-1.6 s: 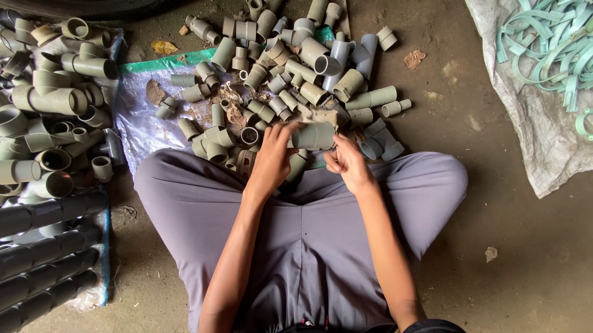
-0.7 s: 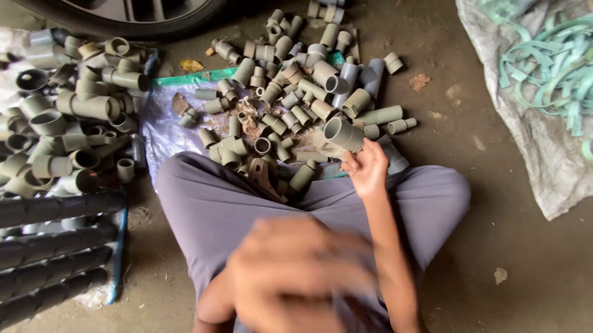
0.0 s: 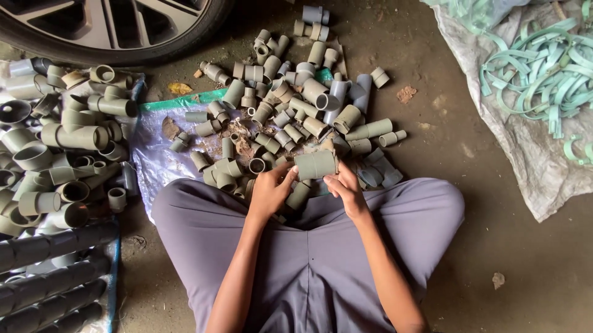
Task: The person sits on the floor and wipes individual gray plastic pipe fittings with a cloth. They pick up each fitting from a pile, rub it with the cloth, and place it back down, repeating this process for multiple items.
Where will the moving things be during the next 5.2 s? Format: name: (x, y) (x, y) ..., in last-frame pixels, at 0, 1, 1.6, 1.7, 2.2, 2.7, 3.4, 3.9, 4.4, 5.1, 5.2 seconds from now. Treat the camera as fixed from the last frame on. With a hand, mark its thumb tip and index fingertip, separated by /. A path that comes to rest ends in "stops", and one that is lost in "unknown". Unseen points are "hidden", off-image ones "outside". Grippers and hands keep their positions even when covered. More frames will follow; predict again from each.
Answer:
gray-green straight pipe coupling: (316, 165) (322, 166) (315, 168) (315, 168) (324, 166) (312, 169) (314, 170) (301, 161) (277, 154) (279, 152) (287, 154)
beige wiping cloth: (322, 147) (325, 150) (320, 151) (321, 151) (326, 150) (323, 147) (322, 155) (332, 152) (343, 179) (296, 195) (289, 193)
left hand: (296, 168)/(298, 175) (310, 181)/(307, 153) (304, 179)/(297, 160) (303, 184)/(299, 165) (311, 183)/(308, 160) (305, 184)/(297, 162) (305, 185)/(302, 167) (289, 162)/(288, 169) (258, 153)/(264, 165) (276, 167)/(263, 157) (281, 173)/(269, 160)
right hand: (324, 177)/(318, 158) (341, 167)/(330, 157) (328, 173)/(324, 157) (332, 172)/(326, 158) (346, 163)/(332, 157) (323, 176)/(324, 152) (337, 161)/(323, 164) (340, 169)/(333, 166) (391, 166)/(386, 157) (296, 174)/(299, 173) (291, 173)/(293, 181)

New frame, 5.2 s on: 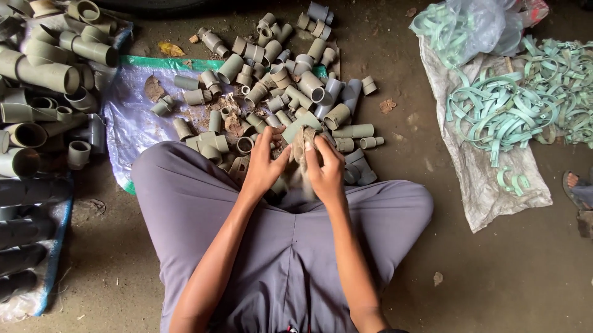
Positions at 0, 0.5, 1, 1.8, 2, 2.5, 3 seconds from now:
gray-green straight pipe coupling: (301, 129) (306, 132) (324, 142) (318, 152) (317, 154) (310, 154) (119, 146)
beige wiping cloth: (302, 165) (316, 151) (323, 165) (307, 182) (305, 184) (302, 191) (304, 172)
left hand: (293, 146)/(282, 132) (298, 144)/(292, 147) (319, 157)/(308, 146) (320, 163)/(311, 133) (320, 168)/(317, 136) (324, 176)/(307, 144) (131, 155)/(80, 136)
right hand: (308, 145)/(307, 153) (323, 139)/(331, 131) (337, 134)/(328, 135) (327, 152)/(320, 153) (334, 155)/(327, 156) (345, 150)/(337, 154) (312, 137)/(302, 145)

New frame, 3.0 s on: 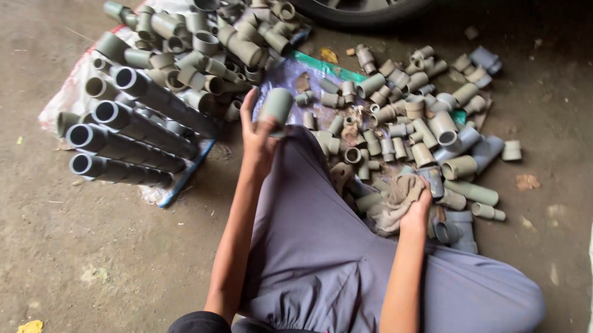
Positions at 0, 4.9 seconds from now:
beige wiping cloth: (397, 202) (430, 206)
left hand: (280, 120)/(254, 93) (336, 125)/(339, 96)
right hand: (421, 173)/(408, 176) (463, 192)/(454, 182)

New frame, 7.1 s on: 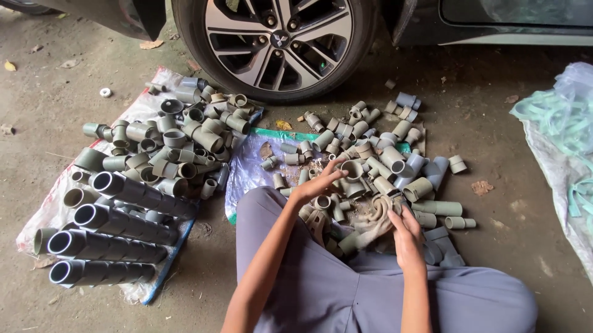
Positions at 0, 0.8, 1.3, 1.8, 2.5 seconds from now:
beige wiping cloth: (375, 220) (395, 217) (400, 184) (395, 194) (368, 183)
gray plastic tee fitting: (351, 179) (382, 166) (377, 154) (381, 157) (347, 155)
left hand: (349, 173)/(343, 163) (345, 185)/(354, 176) (345, 175)/(373, 177) (348, 175)/(376, 179) (330, 172)/(353, 173)
right hand: (387, 208)/(388, 198) (414, 203)/(413, 195) (412, 178)/(414, 176) (400, 166)/(403, 181) (362, 196)/(362, 200)

